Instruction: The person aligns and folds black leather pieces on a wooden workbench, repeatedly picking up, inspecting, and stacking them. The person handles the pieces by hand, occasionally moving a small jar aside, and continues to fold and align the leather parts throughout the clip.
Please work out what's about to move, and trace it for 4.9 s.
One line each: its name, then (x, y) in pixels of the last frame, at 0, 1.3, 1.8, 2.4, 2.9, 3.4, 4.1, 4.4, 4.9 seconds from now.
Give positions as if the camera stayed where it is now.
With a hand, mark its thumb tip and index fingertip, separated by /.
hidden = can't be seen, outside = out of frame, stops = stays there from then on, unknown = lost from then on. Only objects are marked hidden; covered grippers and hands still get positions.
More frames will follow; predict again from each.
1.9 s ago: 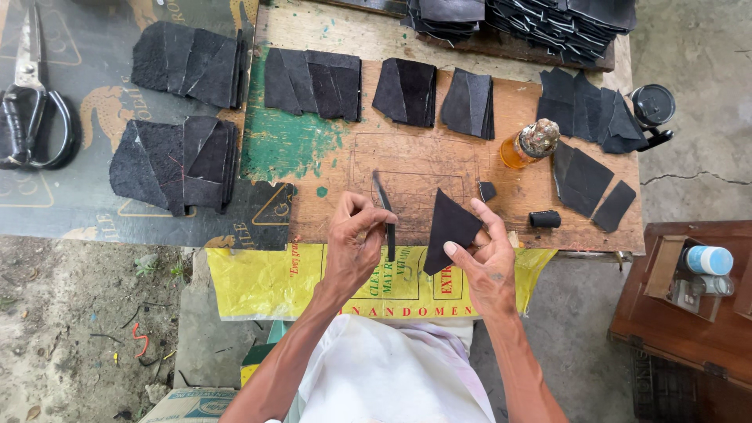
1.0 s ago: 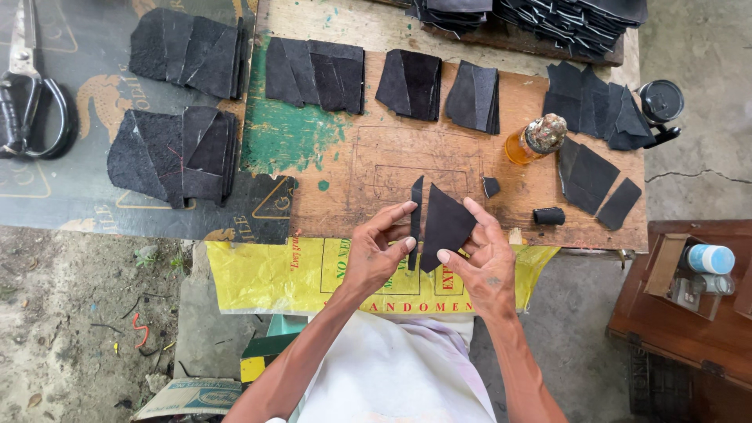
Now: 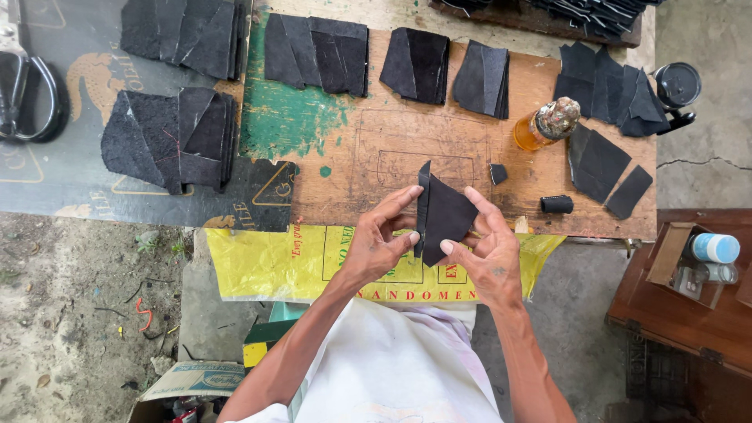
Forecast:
right hand: (444, 246)/(468, 190) (450, 239)/(478, 184) (449, 240)/(477, 185) (444, 241)/(478, 187) (442, 242)/(480, 187) (435, 240)/(451, 206) (432, 241)/(450, 206) stops

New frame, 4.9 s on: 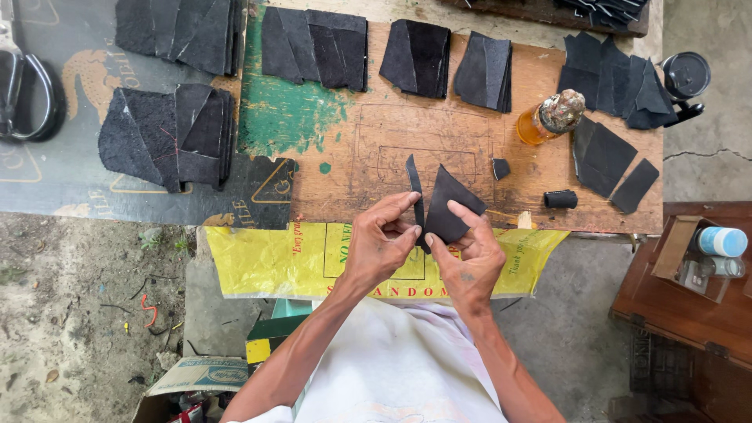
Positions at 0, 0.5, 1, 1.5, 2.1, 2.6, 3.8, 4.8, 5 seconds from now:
narrow black leather strip: (418, 201) (419, 200) (420, 201) (419, 203) (420, 211) (420, 213) (419, 217) (415, 214) (415, 220)
tapered black leather panel: (450, 206) (449, 205) (447, 208) (446, 209) (445, 217) (442, 222) (439, 229) (435, 230) (433, 232)
right hand: (429, 236)/(453, 202) (432, 238)/(453, 203) (433, 241)/(452, 204) (431, 241)/(449, 205) (428, 242)/(440, 210) (428, 240)/(439, 206) (431, 236)/(440, 209) stops

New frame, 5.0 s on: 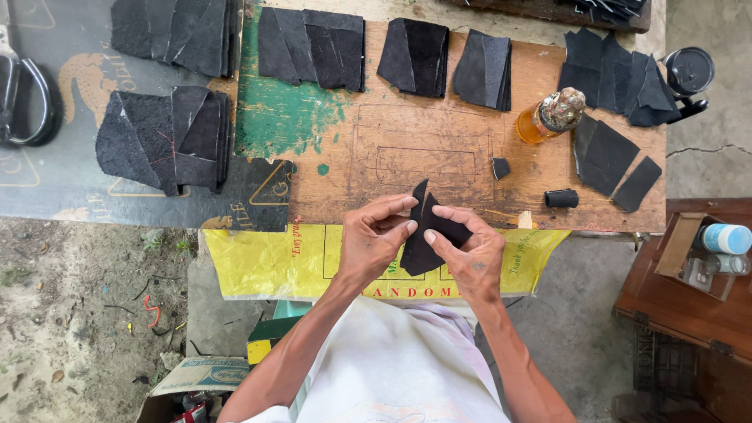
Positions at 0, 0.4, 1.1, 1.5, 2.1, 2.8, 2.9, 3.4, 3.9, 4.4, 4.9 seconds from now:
narrow black leather strip: (415, 220) (416, 221) (415, 223) (417, 225) (412, 230) (410, 233) (409, 233) (408, 234) (408, 235) (406, 235) (413, 228)
tapered black leather panel: (434, 231) (433, 234) (432, 236) (432, 237) (428, 240) (428, 242) (427, 242) (424, 243) (424, 244) (423, 245) (426, 234)
left hand: (412, 225)/(413, 200) (413, 222)/(415, 199) (409, 224)/(411, 202) (410, 218)/(410, 199) (410, 217)/(410, 199) (408, 215)/(399, 187) (407, 215)/(398, 189) (408, 214)/(398, 194) (408, 215)/(397, 197) (407, 215)/(396, 198) (412, 211)/(392, 177)

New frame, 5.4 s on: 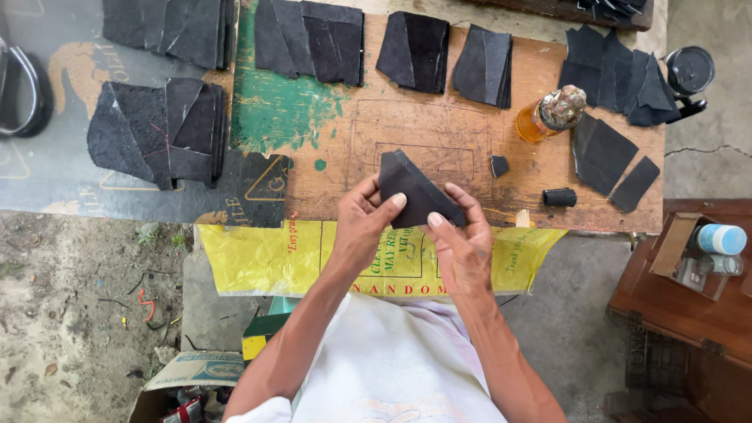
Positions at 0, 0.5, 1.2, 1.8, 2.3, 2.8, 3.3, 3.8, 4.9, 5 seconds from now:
narrow black leather strip: (430, 183) (426, 186) (429, 179) (430, 179) (497, 158) (457, 209) (426, 190) (458, 191) (440, 203) (441, 203)
tapered black leather panel: (415, 193) (406, 189) (407, 182) (408, 176) (364, 209) (429, 203) (417, 195) (398, 175) (413, 186) (413, 186)
left hand: (398, 197)/(395, 172) (390, 176)/(402, 161) (404, 197)/(408, 163) (398, 184)/(413, 164) (370, 228)/(372, 164) (441, 232)/(437, 214) (430, 204)/(423, 208) (410, 203)/(412, 184) (418, 217)/(425, 185) (415, 216)/(421, 181)
right hand: (438, 218)/(452, 186) (445, 228)/(442, 207) (436, 226)/(442, 206) (439, 221)/(446, 197) (513, 169)/(510, 155) (468, 206)/(452, 180) (430, 226)/(442, 216) (455, 217)/(455, 193) (441, 224)/(439, 189) (442, 225)/(440, 190)

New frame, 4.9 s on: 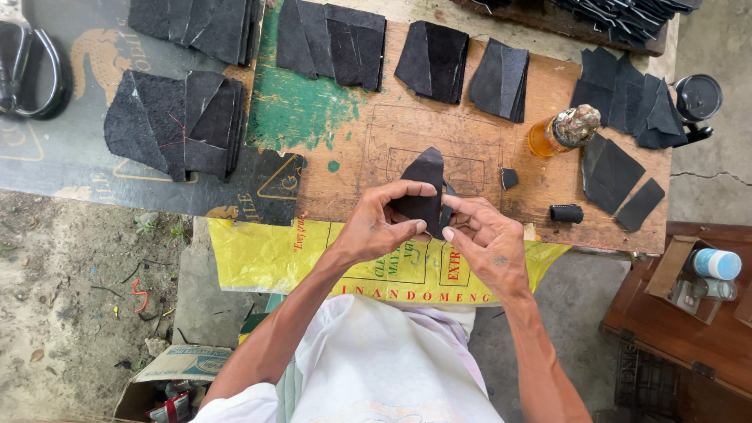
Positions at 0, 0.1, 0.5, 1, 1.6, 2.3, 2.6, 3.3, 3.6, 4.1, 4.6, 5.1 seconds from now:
narrow black leather strip: (447, 211) (448, 211) (447, 213) (442, 208) (448, 171) (446, 176) (446, 177) (453, 186) stops
tapered black leather panel: (421, 193) (421, 193) (417, 206) (410, 188) (420, 155) (419, 157) (419, 159) (422, 172) stops
left hand: (423, 224)/(432, 192) (421, 223)/(429, 189) (414, 232)/(420, 209) (408, 217)/(407, 207) (421, 187)/(422, 167) (424, 195)/(421, 172) (425, 196)/(421, 173) (360, 182)/(390, 153) (356, 178)/(403, 171) (353, 181)/(396, 178) (345, 180)/(389, 154) (345, 176)/(409, 161)
right hand: (446, 232)/(446, 197) (447, 233)/(447, 198) (449, 239)/(445, 206) (434, 227)/(440, 191) (449, 195)/(448, 155) (449, 201)/(447, 160) (447, 203)/(446, 162) (454, 215)/(451, 175) (453, 219)/(449, 178) (454, 221)/(450, 181) (454, 221)/(449, 182) (460, 219)/(452, 180)

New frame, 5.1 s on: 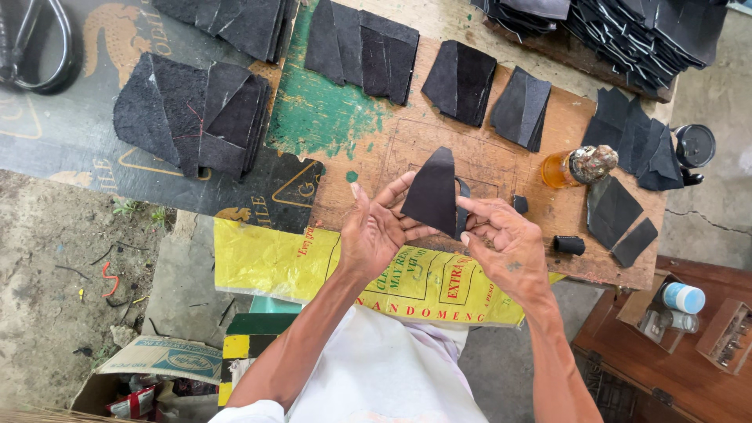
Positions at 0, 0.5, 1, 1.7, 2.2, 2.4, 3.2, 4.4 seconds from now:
left hand: (354, 183)/(418, 174) (389, 200)/(411, 173) (429, 228)/(425, 191) (430, 233)/(429, 193) stops

